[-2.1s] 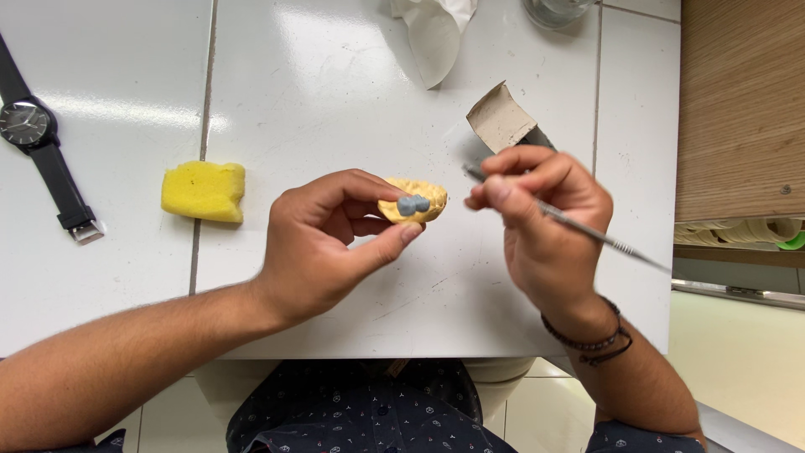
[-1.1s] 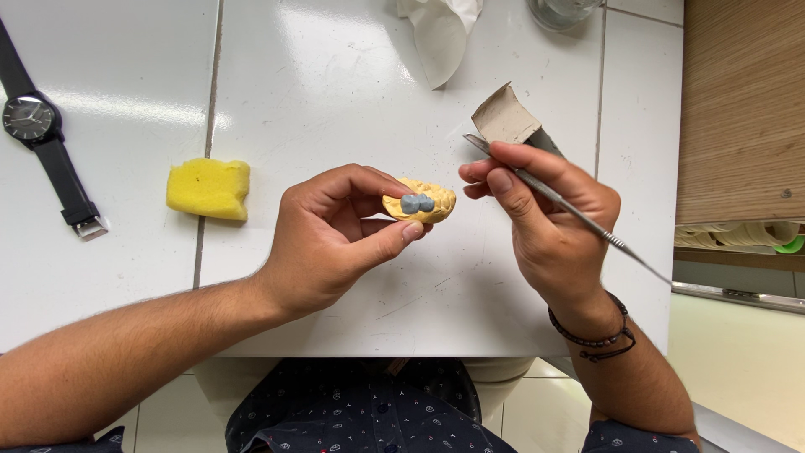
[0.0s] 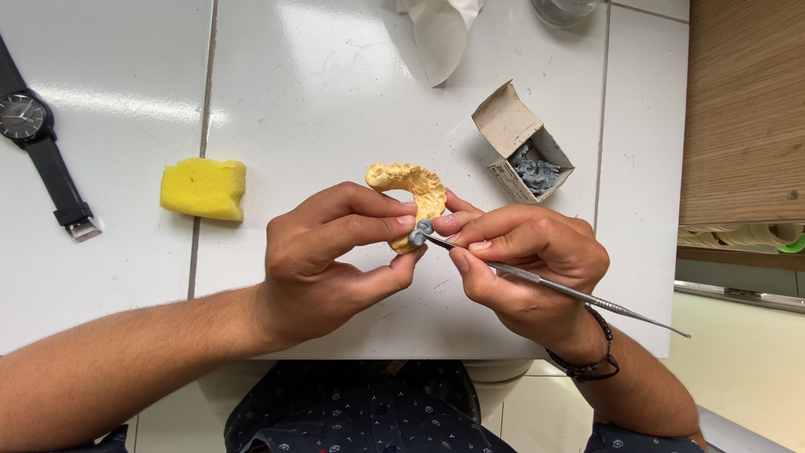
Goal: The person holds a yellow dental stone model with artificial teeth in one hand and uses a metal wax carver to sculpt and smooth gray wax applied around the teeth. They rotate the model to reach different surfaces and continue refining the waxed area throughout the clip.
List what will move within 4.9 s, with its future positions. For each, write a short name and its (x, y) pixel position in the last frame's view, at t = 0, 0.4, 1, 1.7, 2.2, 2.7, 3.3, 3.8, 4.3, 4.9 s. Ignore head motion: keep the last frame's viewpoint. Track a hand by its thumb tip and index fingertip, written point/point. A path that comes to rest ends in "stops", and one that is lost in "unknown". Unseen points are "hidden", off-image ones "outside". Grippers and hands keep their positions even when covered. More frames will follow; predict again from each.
yellow dental model with gray wax: (415, 201) (414, 204) (417, 216) (416, 223) (391, 228) (370, 253) (411, 227) stops
metal wax carver: (556, 287) (550, 287) (598, 247) (625, 224) (556, 239) (542, 266) (551, 262) (543, 267) stops
left hand: (414, 250)/(411, 222) (414, 251)/(410, 221) (415, 254)/(408, 214) (412, 246)/(417, 209) (372, 208)/(422, 169) (370, 207)/(425, 226) (422, 261)/(442, 175) (417, 262)/(435, 172) stops
right hand: (460, 247)/(481, 253) (455, 249)/(474, 254) (517, 204)/(531, 206) (616, 176)/(528, 198) (481, 206)/(476, 183) (458, 231)/(463, 217) (465, 233)/(481, 230) (458, 238)/(476, 238) stops

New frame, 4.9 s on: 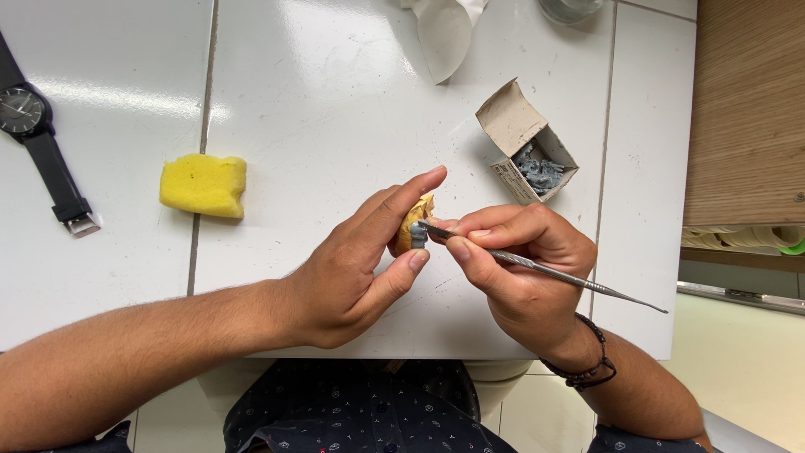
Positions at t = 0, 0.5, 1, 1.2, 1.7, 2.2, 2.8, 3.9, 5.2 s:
yellow dental model with gray wax: (414, 225) (414, 225) (414, 225) (414, 228) (413, 233) (414, 233) (414, 235) (399, 248) (367, 252)
metal wax carver: (542, 268) (545, 269) (544, 273) (547, 274) (549, 272) (549, 272) (549, 275) (534, 311) (586, 227)
left hand: (422, 260)/(438, 169) (421, 261)/(438, 170) (421, 263)/(441, 171) (422, 262)/(442, 173) (423, 262)/(446, 176) (423, 264)/(446, 174) (425, 264)/(447, 170) (383, 241)/(439, 180) (363, 147)/(394, 265)
right hand: (462, 242)/(480, 242) (465, 242)/(483, 242) (464, 247)/(481, 247) (465, 247)/(483, 247) (467, 247)/(483, 250) (465, 250)/(482, 250) (464, 250)/(482, 253) (484, 233)/(438, 230) (503, 173)/(523, 169)

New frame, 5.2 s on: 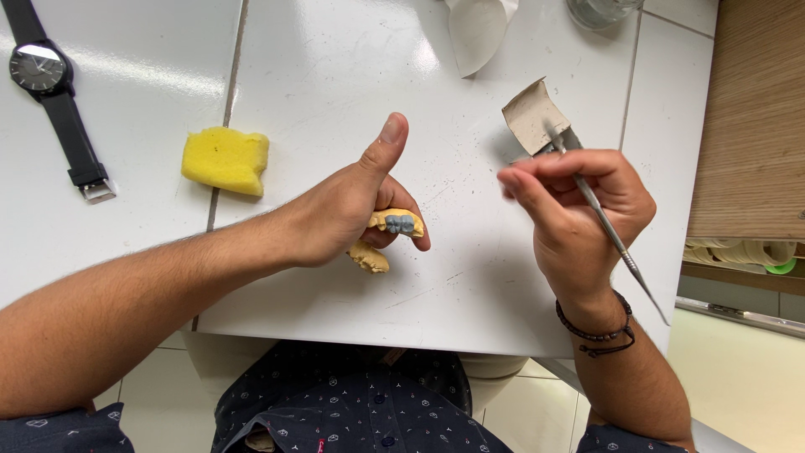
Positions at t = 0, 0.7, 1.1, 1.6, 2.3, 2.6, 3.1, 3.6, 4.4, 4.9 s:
yellow dental model with gray wax: (387, 235) (390, 226) (391, 225) (390, 230) (393, 237) (394, 241) (395, 248) stops
metal wax carver: (606, 224) (548, 230) (501, 271) (499, 277) (566, 227) (528, 238) (523, 253) stops
left hand: (397, 129)/(410, 252) (385, 115)/(432, 224) (394, 127)/(425, 202) (390, 130)/(427, 215) (393, 143)/(382, 246) (398, 147)/(375, 250) (411, 152)/(361, 244) (414, 160)/(362, 248) stops
right hand: (527, 167)/(546, 164) (486, 196)/(485, 185) (415, 237)/(439, 215) (415, 241)/(438, 219) (489, 211)/(472, 178) (458, 236)/(471, 236) (439, 251)/(452, 250) (439, 252)/(452, 252) (440, 253)/(452, 255) (442, 255)/(457, 257)

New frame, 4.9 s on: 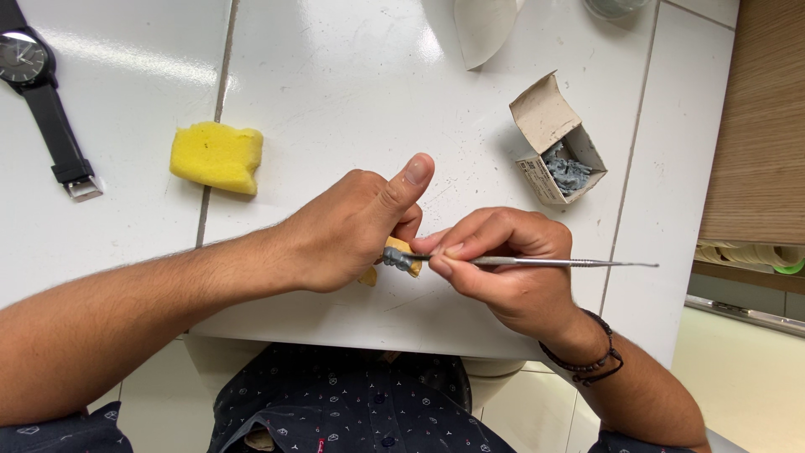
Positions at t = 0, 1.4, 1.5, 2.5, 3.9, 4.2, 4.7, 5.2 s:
yellow dental model with gray wax: (395, 258) (395, 226) (396, 227) (409, 220) (409, 222) (410, 222) (409, 226) (416, 218)
metal wax carver: (530, 262) (616, 229) (614, 248) (600, 267) (553, 276) (553, 274) (556, 270) (560, 280)
left hand: (414, 160)/(362, 253) (390, 128)/(408, 205) (391, 137)/(408, 202) (442, 264)/(409, 210) (419, 247)/(420, 191) (417, 245)/(424, 188) (419, 247)/(435, 193) (449, 244)/(413, 197)
right hand: (444, 259)/(459, 261) (540, 183)/(516, 157) (524, 193)/(490, 161) (573, 210)/(495, 221) (453, 249)/(470, 253) (454, 251)/(470, 256) (454, 252)/(469, 256) (469, 238)/(487, 237)

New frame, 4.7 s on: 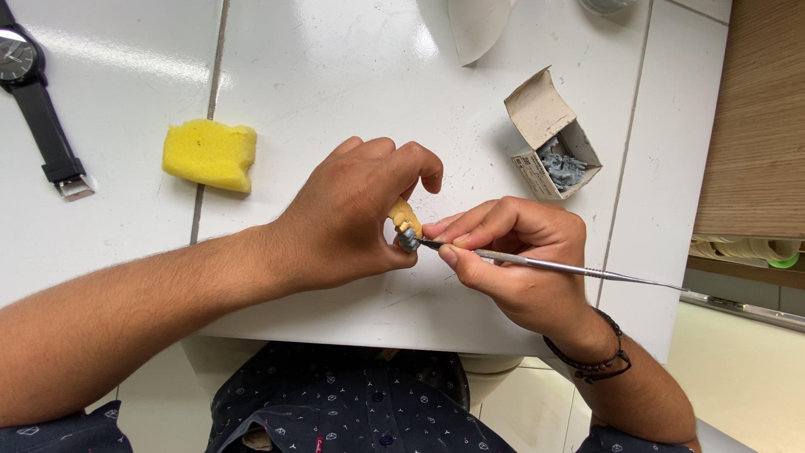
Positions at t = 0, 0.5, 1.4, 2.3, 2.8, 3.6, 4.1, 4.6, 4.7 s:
left hand: (415, 245)/(430, 190) (444, 242)/(408, 194) (442, 238)/(404, 195) (441, 242)/(403, 197) (441, 243)/(403, 198) (438, 252)/(411, 208) stops
right hand: (450, 249)/(464, 253) (464, 235)/(483, 233) (457, 236)/(473, 240) (457, 240)/(476, 241) (457, 241)/(475, 242) (461, 243)/(482, 244) (459, 251)/(479, 251) (457, 250)/(475, 252) (455, 252)/(473, 254)

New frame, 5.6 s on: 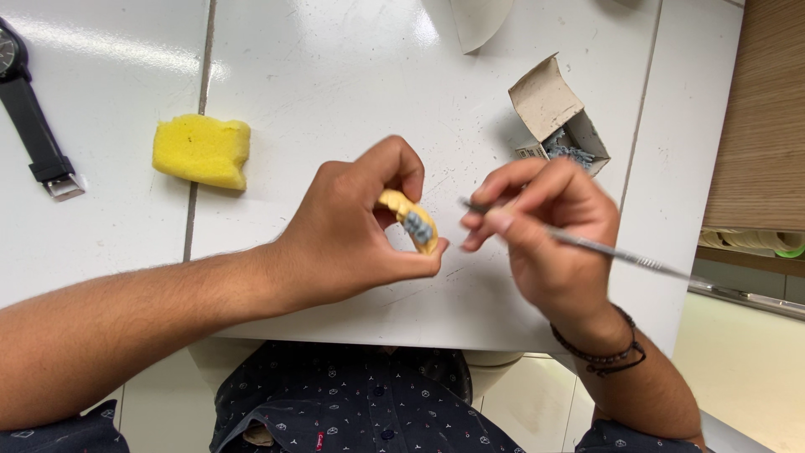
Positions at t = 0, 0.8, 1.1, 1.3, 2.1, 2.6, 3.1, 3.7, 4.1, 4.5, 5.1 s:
yellow dental model with gray wax: (411, 220) (414, 176) (423, 180) (422, 182) (415, 217) (411, 238) (418, 231) (418, 217) stops
metal wax carver: (597, 248) (576, 243) (528, 273) (519, 281) (499, 311) (495, 325) (582, 279) (574, 262) (575, 250) (572, 254) (568, 245)
left hand: (439, 254)/(408, 202) (402, 148)/(438, 152) (411, 143)/(448, 147) (417, 143)/(456, 161) (439, 276)/(441, 231) (435, 303)/(425, 250) (445, 287)/(432, 230) (453, 265)/(428, 208) (451, 255)/(423, 208) (448, 248)/(423, 208) (446, 243)/(420, 208)
right hand: (498, 214)/(512, 206) (508, 167)/(464, 135) (459, 181)/(454, 151) (459, 190)/(458, 161) (438, 251)/(461, 225) (440, 268)/(448, 244) (547, 215)/(508, 216) (480, 225)/(491, 214) (476, 229)/(482, 215) (471, 235)/(485, 232) (469, 229)/(486, 231)

